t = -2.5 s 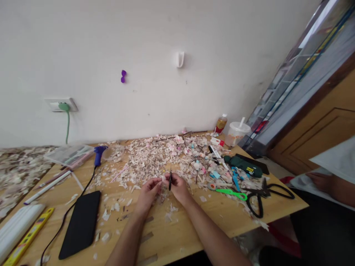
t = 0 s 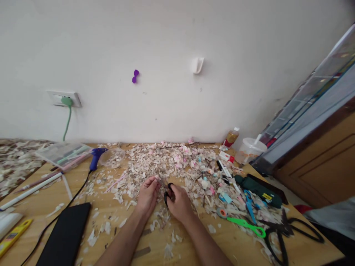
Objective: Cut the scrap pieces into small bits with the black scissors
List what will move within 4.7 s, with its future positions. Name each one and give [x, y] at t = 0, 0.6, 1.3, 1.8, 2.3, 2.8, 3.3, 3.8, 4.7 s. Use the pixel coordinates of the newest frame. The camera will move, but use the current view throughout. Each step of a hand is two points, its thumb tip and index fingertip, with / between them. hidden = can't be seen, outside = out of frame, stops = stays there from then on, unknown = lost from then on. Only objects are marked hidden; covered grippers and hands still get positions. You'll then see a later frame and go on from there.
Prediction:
left hand: [158, 180]/[158, 179] [156, 180]/[156, 178] [157, 182]/[152, 175] [157, 181]/[153, 174] [154, 180]/[152, 178] [155, 182]/[153, 180] [156, 182]/[153, 179] [156, 181]/[153, 178] [155, 181]/[149, 181]

